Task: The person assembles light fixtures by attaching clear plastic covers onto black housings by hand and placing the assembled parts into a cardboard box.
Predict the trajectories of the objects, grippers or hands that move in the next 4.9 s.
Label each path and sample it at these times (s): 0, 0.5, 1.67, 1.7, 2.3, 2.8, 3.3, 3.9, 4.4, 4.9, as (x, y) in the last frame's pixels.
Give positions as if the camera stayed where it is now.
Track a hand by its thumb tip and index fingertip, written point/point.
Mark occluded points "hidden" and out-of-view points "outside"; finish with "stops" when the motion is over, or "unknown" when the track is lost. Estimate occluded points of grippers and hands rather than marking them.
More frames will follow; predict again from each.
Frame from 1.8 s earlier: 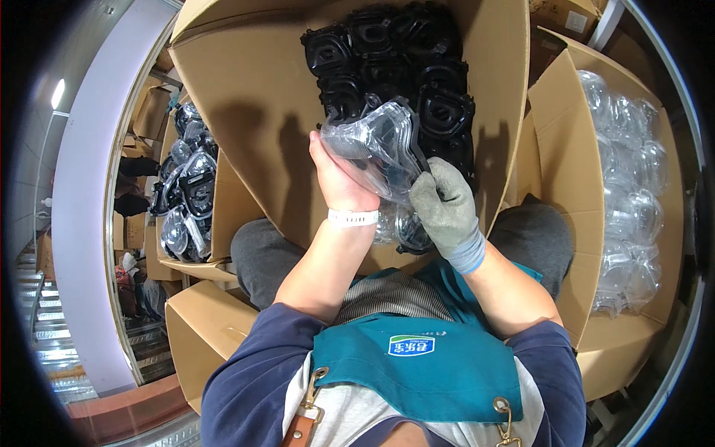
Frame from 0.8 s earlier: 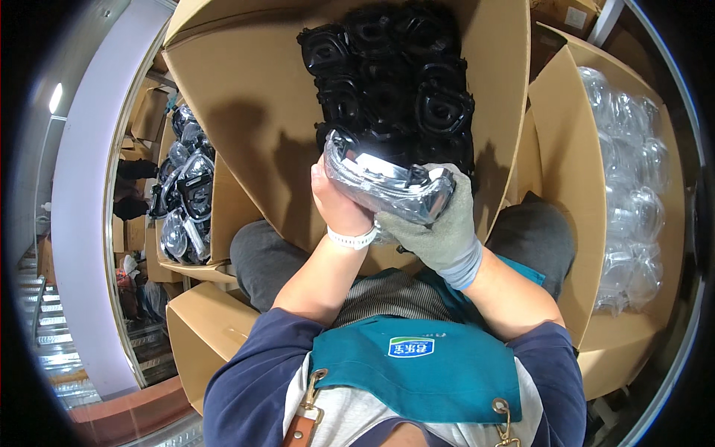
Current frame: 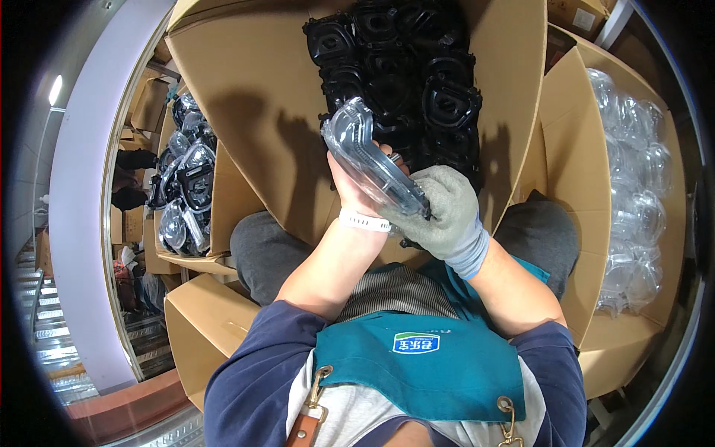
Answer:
black housing with clear cover fitted: (372, 160) (399, 180) (187, 189) (179, 191) (192, 140) (178, 152) stops
clear plastic cover: hidden hidden (384, 206) (384, 206) (394, 207) (398, 201) (410, 135) (479, 112) (465, 128) (419, 141)
black plastic housing: hidden hidden hidden hidden hidden hidden hidden (444, 180) (371, 147) (384, 132)
left hand: (335, 142)/(368, 148) (354, 198)/(343, 150) (156, 230)/(163, 213) (148, 230)/(154, 213) (167, 138)/(160, 161) (400, 213)/(388, 189) (400, 136)/(423, 138) (442, 189)/(446, 173) (324, 144)/(332, 117) (382, 135)/(383, 106)
right hand: (393, 217)/(405, 195) (469, 160)/(436, 137) (389, 225)/(388, 183) (392, 227)/(390, 185) (417, 239)/(415, 182) (419, 228)/(415, 169) (394, 166)/(432, 106) (551, 104)/(493, 74) (514, 111)/(462, 85) (426, 168)/(430, 113)

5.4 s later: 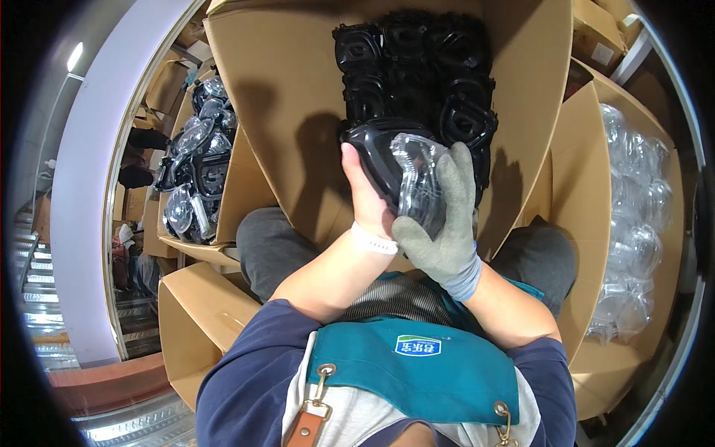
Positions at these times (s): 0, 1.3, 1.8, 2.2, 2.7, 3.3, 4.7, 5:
clear plastic cover: (422, 181) (427, 177) (398, 155) (385, 156) (405, 188) (411, 178) (422, 212) (422, 209)
black plastic housing: (389, 162) (423, 182) (398, 159) (388, 160) (406, 178) (411, 176) (424, 201) (424, 198)
left hand: (333, 145)/(403, 132) (381, 143)/(414, 141) (356, 129)/(392, 116) (340, 126)/(368, 123) (337, 150)/(366, 152) (359, 140)/(388, 142) (380, 189)/(387, 171) (375, 199)/(381, 171)
right hand: (400, 222)/(450, 158) (438, 173)/(460, 141) (423, 196)/(470, 153) (414, 200)/(419, 191) (464, 176)/(446, 180) (407, 214)/(441, 165) (489, 197)/(468, 201) (486, 188)/(463, 192)

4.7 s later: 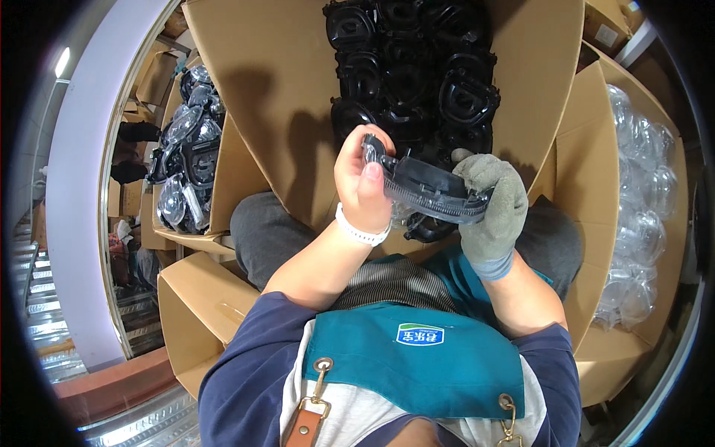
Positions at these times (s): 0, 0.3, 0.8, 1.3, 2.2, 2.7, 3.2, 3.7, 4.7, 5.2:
clear plastic cover: (425, 194) (424, 191) (421, 196) (407, 202) (407, 207) (413, 204) (368, 220) (222, 214) (189, 100) (189, 100)
black plastic housing: (426, 182) (426, 179) (424, 185) (417, 195) (413, 200) (416, 189) (367, 208) (223, 210) (191, 103) (191, 103)
clear plastic cover: hidden hidden hidden hidden hidden hidden hidden (400, 193) (415, 182) (456, 112)
left hand: (378, 170)/(385, 150) (373, 181)/(378, 150) (387, 189)/(382, 159) (397, 222)/(382, 166) (379, 197)/(384, 173) (337, 190)/(356, 173) (303, 214)/(337, 183) (178, 223)/(191, 211) (308, 191)/(311, 170) (415, 132)/(453, 133)
right hand: (496, 178)/(473, 182) (493, 168)/(468, 172) (489, 177)/(474, 182) (409, 230)/(428, 172) (411, 240)/(430, 190) (475, 238)/(493, 170) (399, 194)/(402, 162) (396, 202)/(419, 164) (401, 189)/(435, 150) (496, 95)/(475, 65)

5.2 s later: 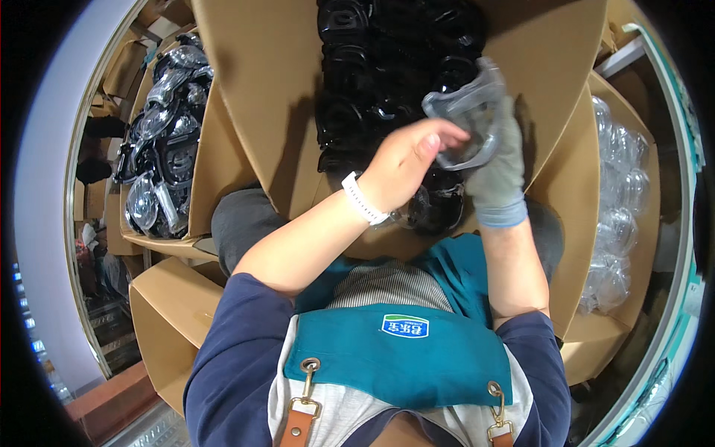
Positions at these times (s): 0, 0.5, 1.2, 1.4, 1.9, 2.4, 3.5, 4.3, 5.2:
clear plastic cover: (467, 117) (534, 135) (449, 173) (481, 143) (441, 171) (463, 168) (435, 137) (394, 134) (414, 171)
black plastic housing: hidden (439, 148) (443, 118) (484, 117) (421, 180) (437, 170) (437, 145) (399, 140) (416, 163)
left hand: (431, 135)/(458, 136) (457, 164)/(459, 144) (387, 162)/(411, 150) (366, 167)/(395, 135) (376, 147)/(427, 118) (436, 188)/(424, 110) (391, 136)/(415, 123) (336, 108)/(372, 92) (312, 140)/(354, 119)
right hand: (510, 106)/(485, 74) (582, 140)/(537, 94) (478, 161)/(446, 121) (436, 176)/(467, 106) (421, 212)/(460, 132) (445, 212)/(485, 122) (425, 161)/(467, 104) (431, 183)/(424, 189) (406, 213)/(439, 159)

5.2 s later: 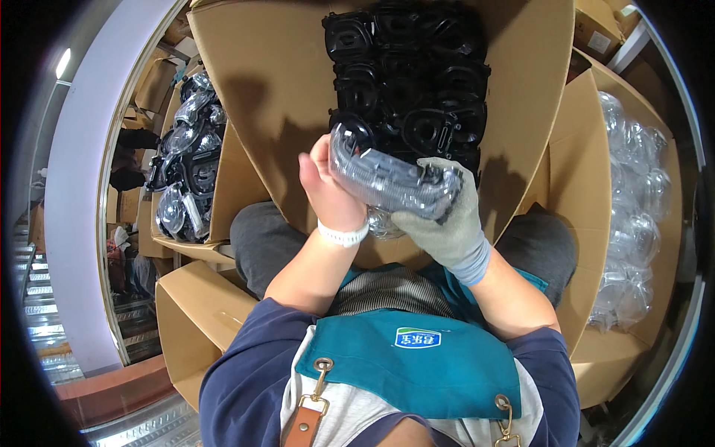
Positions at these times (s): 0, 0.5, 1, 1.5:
clear plastic cover: (391, 179) (177, 169) (177, 135) (165, 147)
black plastic housing: (393, 171) (180, 166) (175, 143) (164, 152)
clear plastic cover: (385, 223) (385, 223) (370, 208) (387, 135)
left hand: (300, 155)/(343, 134) (142, 189)/(156, 157) (151, 155)/(155, 159) (388, 181)/(384, 173)
right hand: (390, 220)/(422, 166) (399, 197)/(431, 171) (390, 214)/(420, 181) (484, 115)/(451, 112)

